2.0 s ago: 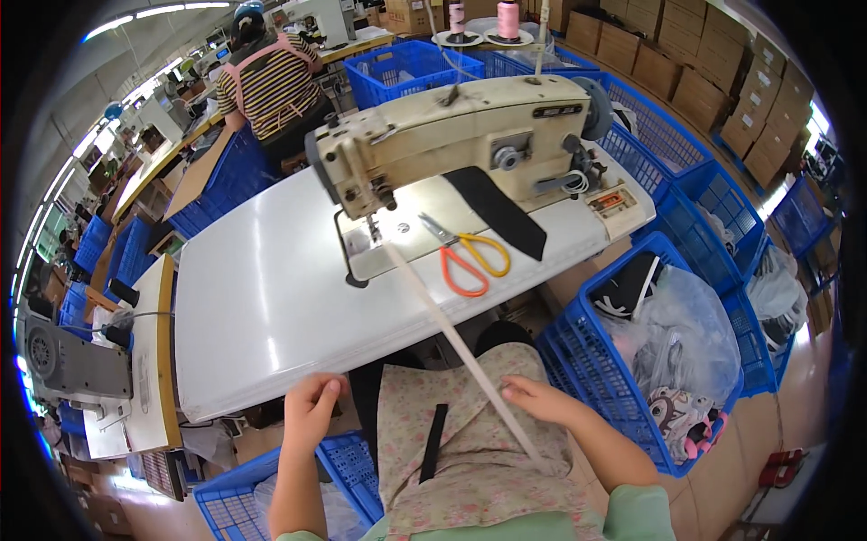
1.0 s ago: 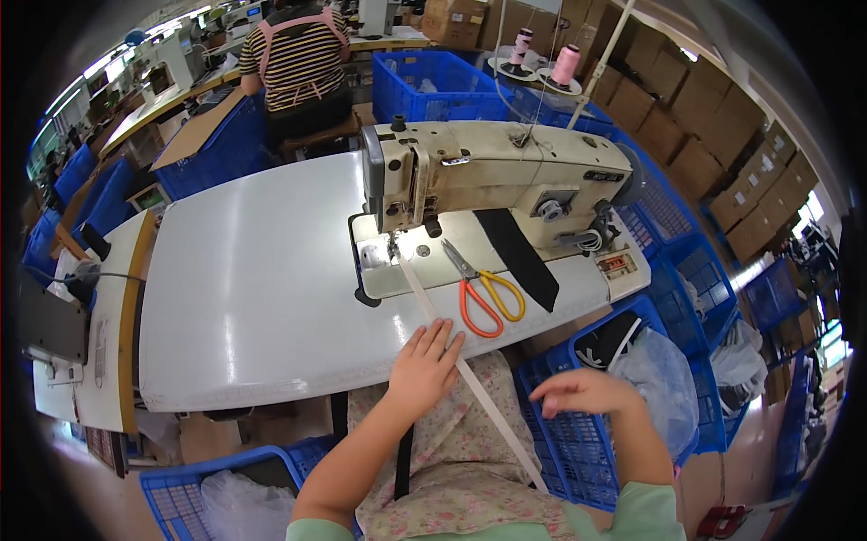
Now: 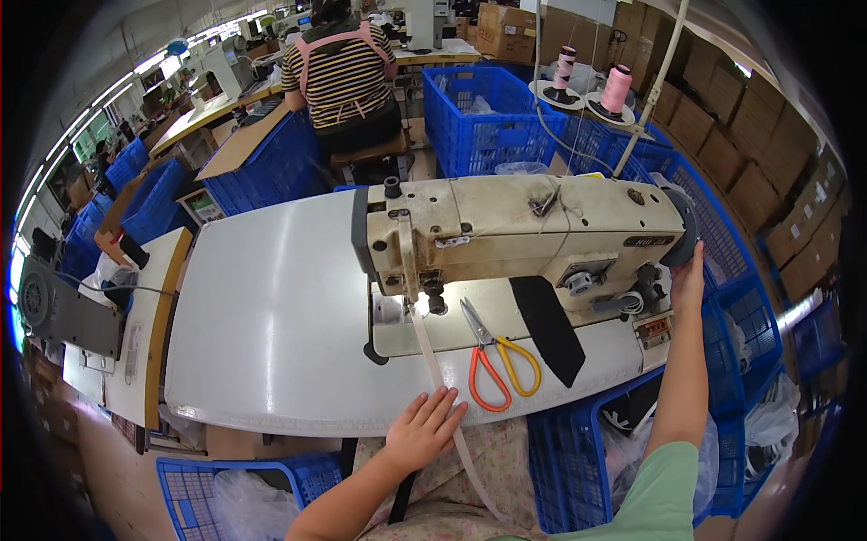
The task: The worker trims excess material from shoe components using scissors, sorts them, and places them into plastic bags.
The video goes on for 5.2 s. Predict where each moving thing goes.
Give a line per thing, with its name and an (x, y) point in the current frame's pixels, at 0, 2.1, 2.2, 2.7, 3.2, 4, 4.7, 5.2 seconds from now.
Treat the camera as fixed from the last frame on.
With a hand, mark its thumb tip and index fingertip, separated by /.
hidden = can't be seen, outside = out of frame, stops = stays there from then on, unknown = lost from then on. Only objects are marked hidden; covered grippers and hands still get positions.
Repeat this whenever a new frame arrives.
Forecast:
scissors with orange and yellow handles: (493, 352) (493, 352) (493, 352) (493, 352) (487, 340) (479, 367) (439, 354) (438, 355)
long white fabric strap: (451, 422) hidden hidden hidden (429, 444) (412, 465) (375, 458) (373, 459)
left hand: (451, 432)/(464, 406) (432, 378)/(429, 350) (436, 378)/(433, 350) (437, 370)/(431, 342) (397, 421)/(407, 406) (391, 423)/(399, 413) (344, 403)/(363, 400) (329, 394)/(351, 392)
right hand: (704, 241)/(685, 232) (363, 352)/(395, 291) (354, 333)/(408, 279) (392, 329)/(410, 291) (475, 366)/(475, 344) (494, 385)/(501, 360) (466, 354)/(455, 342) (461, 357)/(460, 348)

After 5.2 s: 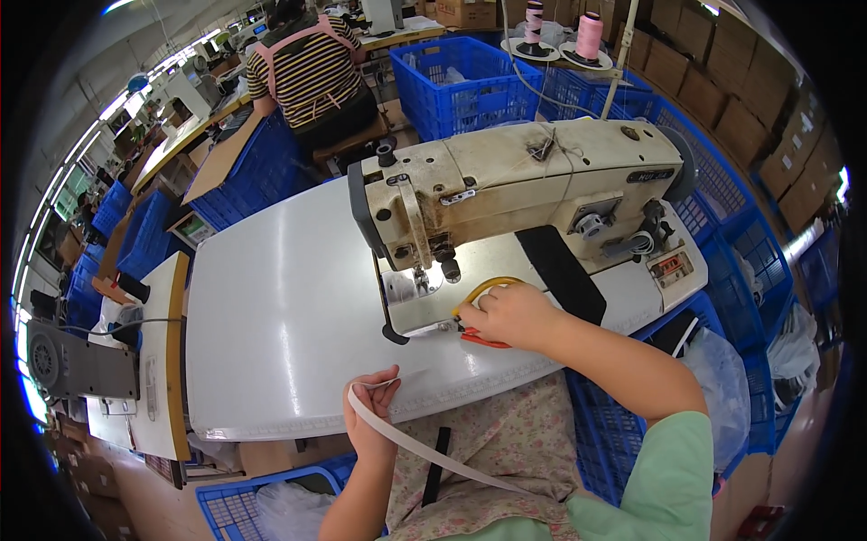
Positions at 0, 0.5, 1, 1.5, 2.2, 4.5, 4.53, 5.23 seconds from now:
scissors with orange and yellow handles: (458, 323) (539, 378) (652, 381) (639, 358) (643, 376) stops
long white fabric strap: (410, 444) (410, 470) (417, 479) (421, 489) (500, 447) hidden hidden hidden
left hand: (354, 384)/(376, 378) (348, 397)/(364, 387) (363, 404)/(375, 396) (372, 417)/(382, 411) (406, 387)/(421, 383) (518, 478)/(509, 470) (531, 468)/(521, 462) (498, 403)/(484, 403)
right hand: (481, 322)/(478, 313) (554, 399)/(559, 369) (650, 401)/(663, 386) (627, 370)/(627, 368) (522, 497)/(509, 491) outside outside (652, 518)/(651, 511)

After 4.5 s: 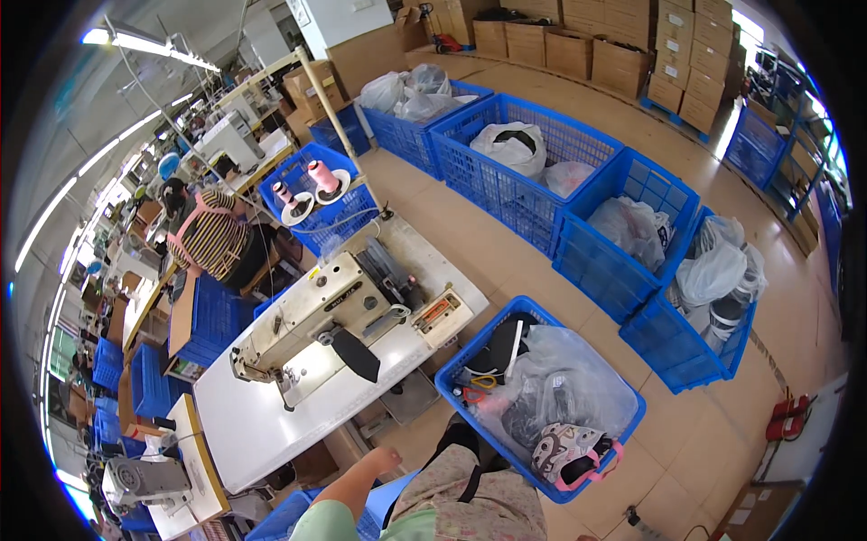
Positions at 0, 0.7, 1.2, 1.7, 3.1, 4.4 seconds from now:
left hand: (396, 465)/(394, 462) (365, 429)/(363, 431) (362, 427)/(360, 440) (360, 429)/(358, 440) (392, 493)/(390, 495) (478, 488)/(464, 497)
right hand: (581, 538)/(580, 535) (551, 487)/(553, 481) (540, 499)/(537, 499) (521, 494)/(524, 496) (582, 503)/(584, 501) (648, 524)/(652, 520)

